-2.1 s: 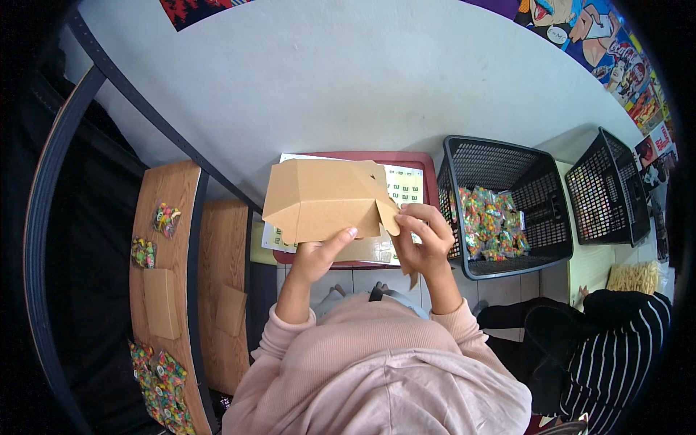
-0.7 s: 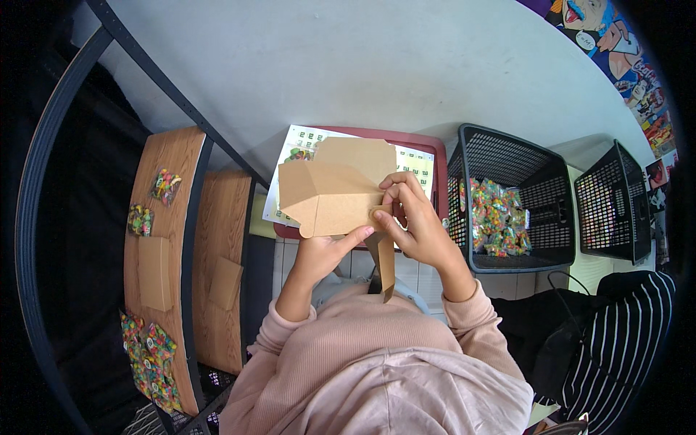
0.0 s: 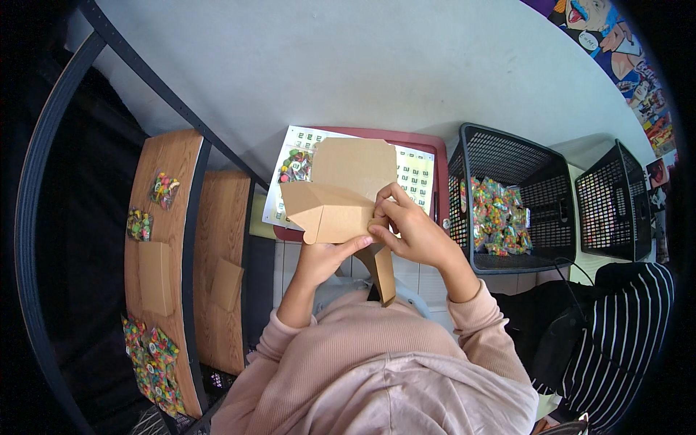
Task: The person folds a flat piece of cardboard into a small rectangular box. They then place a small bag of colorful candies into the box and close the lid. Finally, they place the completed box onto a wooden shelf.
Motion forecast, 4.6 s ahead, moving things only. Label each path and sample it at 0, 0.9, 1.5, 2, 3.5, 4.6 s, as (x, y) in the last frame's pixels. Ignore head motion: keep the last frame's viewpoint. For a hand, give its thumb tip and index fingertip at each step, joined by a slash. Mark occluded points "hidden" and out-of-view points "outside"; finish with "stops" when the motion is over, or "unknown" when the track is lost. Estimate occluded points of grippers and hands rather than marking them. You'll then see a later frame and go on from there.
brown cardboard box: (340, 214) (354, 192) (368, 175) (363, 178) (357, 275) (357, 285)
left hand: (367, 237)/(361, 217) (361, 204)/(362, 189) (378, 191)/(388, 185) (367, 178)/(378, 169) (363, 259)/(363, 259) (362, 265)/(359, 268)
right hand: (376, 229)/(381, 221) (386, 206)/(389, 186) (395, 209)/(407, 197) (401, 198)/(412, 173) (383, 250)/(393, 243) (377, 252)/(386, 246)

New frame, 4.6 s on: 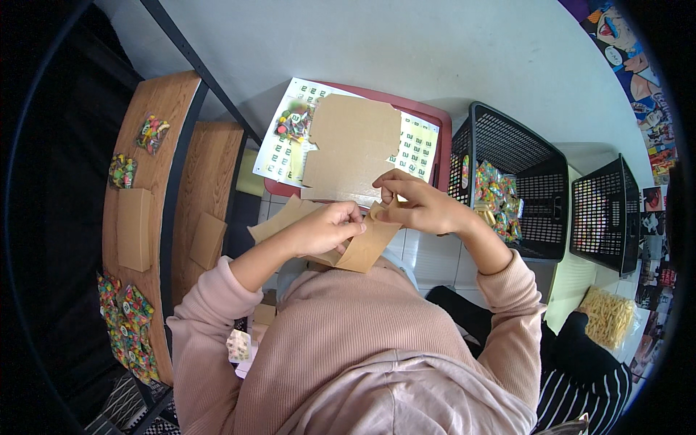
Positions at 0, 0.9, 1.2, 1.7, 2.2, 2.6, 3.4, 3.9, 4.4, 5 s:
brown cardboard box: (357, 246) (358, 246) (358, 237) (358, 235) (356, 235) (353, 231) (346, 225) (343, 226) stops
left hand: (365, 225)/(359, 229) (362, 221)/(364, 216) (357, 222)/(364, 217) (356, 214)/(362, 215) (357, 213)/(363, 215) (352, 211)/(357, 217) (336, 211)/(341, 212) (334, 217)/(339, 215) (330, 221)/(336, 218) (329, 222)/(327, 225)
right hand: (383, 212)/(393, 206) (379, 227)/(370, 222) (374, 215)/(376, 203) (374, 211)/(374, 202) (371, 215)/(380, 207) (368, 211)/(354, 185) (352, 208)/(352, 186) (348, 209)/(348, 188) (345, 213)/(344, 191) (346, 215)/(341, 190)

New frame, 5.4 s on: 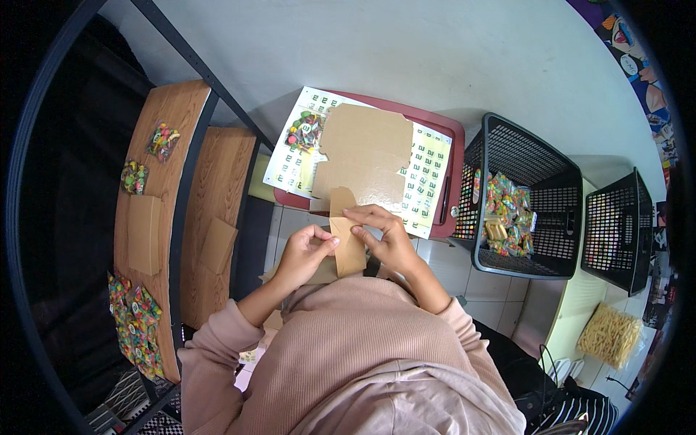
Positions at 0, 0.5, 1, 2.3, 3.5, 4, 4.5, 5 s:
brown cardboard box: (346, 244) (350, 239) (353, 238) (361, 195) (375, 170) (370, 179) (358, 137) (343, 143)
left hand: (335, 240)/(331, 241) (352, 228)/(347, 226) (354, 226)/(350, 222) (365, 163)/(357, 124) (367, 155)/(371, 143) (376, 230)/(383, 215) (334, 167)/(325, 138) (350, 151)/(327, 109)
right hand: (356, 229)/(347, 212) (374, 216)/(372, 208) (371, 222)/(375, 211) (404, 235)/(412, 193) (406, 219)/(396, 207) (398, 197)/(393, 185) (387, 195)/(387, 187) (398, 184)/(404, 167)

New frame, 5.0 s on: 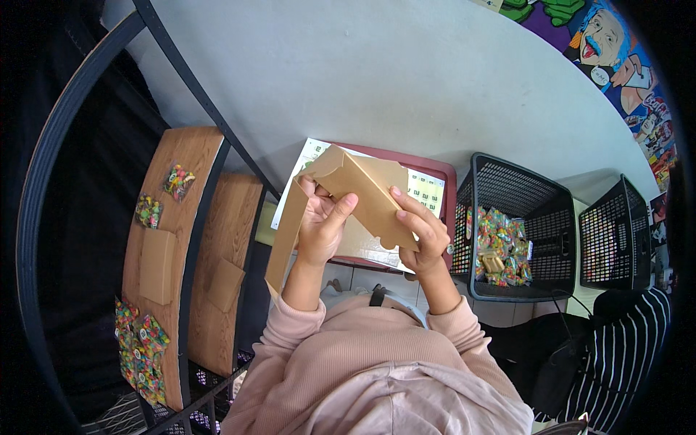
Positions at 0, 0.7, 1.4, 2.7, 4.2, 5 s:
brown cardboard box: (346, 190) (335, 189) (337, 185) (347, 189) (420, 207) (433, 209)
left hand: (351, 197)/(332, 162) (363, 205)/(350, 168) (373, 201)/(360, 163) (373, 215)/(359, 173) (428, 272)/(442, 210) (416, 257)/(426, 246)
right hand: (392, 223)/(396, 208) (392, 219)/(398, 214) (401, 200)/(417, 196) (394, 202)/(402, 190) (449, 246)/(460, 215) (478, 231)/(499, 210)

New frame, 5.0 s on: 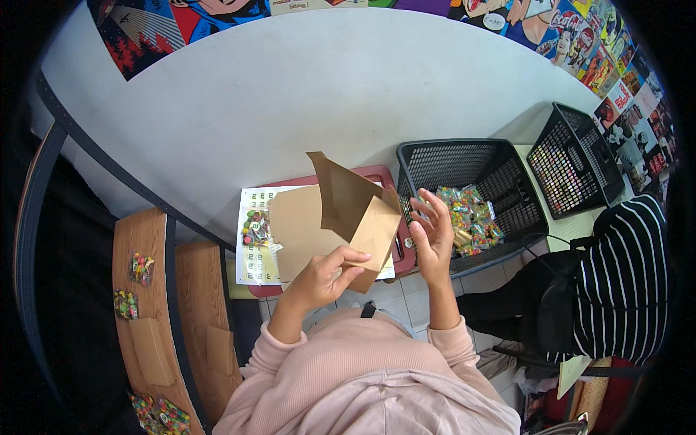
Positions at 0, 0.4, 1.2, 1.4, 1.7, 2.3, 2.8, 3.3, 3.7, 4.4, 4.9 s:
brown cardboard box: (359, 221) (357, 252) (339, 273) (340, 267) (338, 263) (336, 258) (334, 257) (332, 260) (335, 266) stops
left hand: (360, 269)/(364, 257) (337, 275)/(356, 259) (349, 277)/(358, 278) (350, 274)/(357, 278) (346, 269)/(350, 275) (344, 268)/(345, 278) (347, 262)/(353, 269) (342, 263)/(343, 275) (339, 272)/(339, 285) (339, 270)/(343, 280) (343, 275)/(343, 284)
right hand: (410, 223)/(424, 196) (396, 243)/(394, 229) (384, 275)/(374, 272) (383, 277)/(373, 274) (380, 273)/(370, 269) (380, 267)/(364, 265) (376, 271)/(365, 267) (372, 272)/(358, 268) (376, 275)/(360, 268) (383, 281)/(371, 271) (377, 279)/(365, 272)

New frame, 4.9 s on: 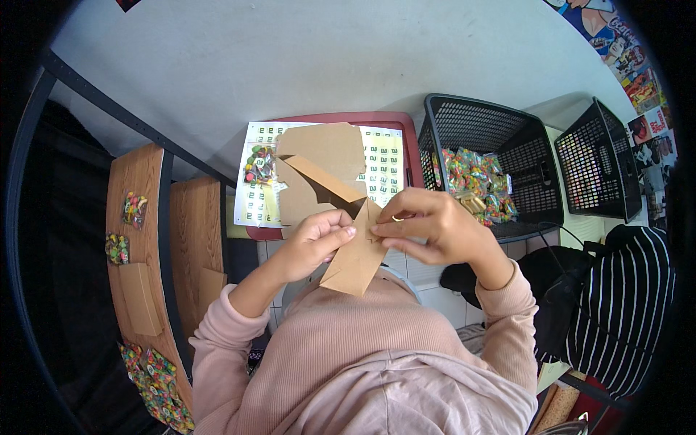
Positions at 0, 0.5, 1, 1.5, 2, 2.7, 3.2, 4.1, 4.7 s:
brown cardboard box: (350, 221) (350, 217) (350, 213) (344, 213) (341, 210) (352, 216) (353, 217) (330, 203) (371, 178)
left hand: (354, 230)/(353, 241) (352, 229)/(348, 242) (352, 228)/(347, 239) (348, 242)/(362, 230) (345, 228)/(364, 219) (353, 237)/(373, 233) (357, 238)/(377, 234) (350, 201)/(366, 189) (290, 210)/(289, 198)
right hand: (394, 242)/(382, 231) (380, 237)/(383, 221) (377, 241)/(386, 225) (381, 235)/(381, 213) (363, 255)/(371, 212) (396, 237)/(394, 223) (396, 234)/(397, 229) (350, 281)/(375, 184) (372, 229)/(427, 178)

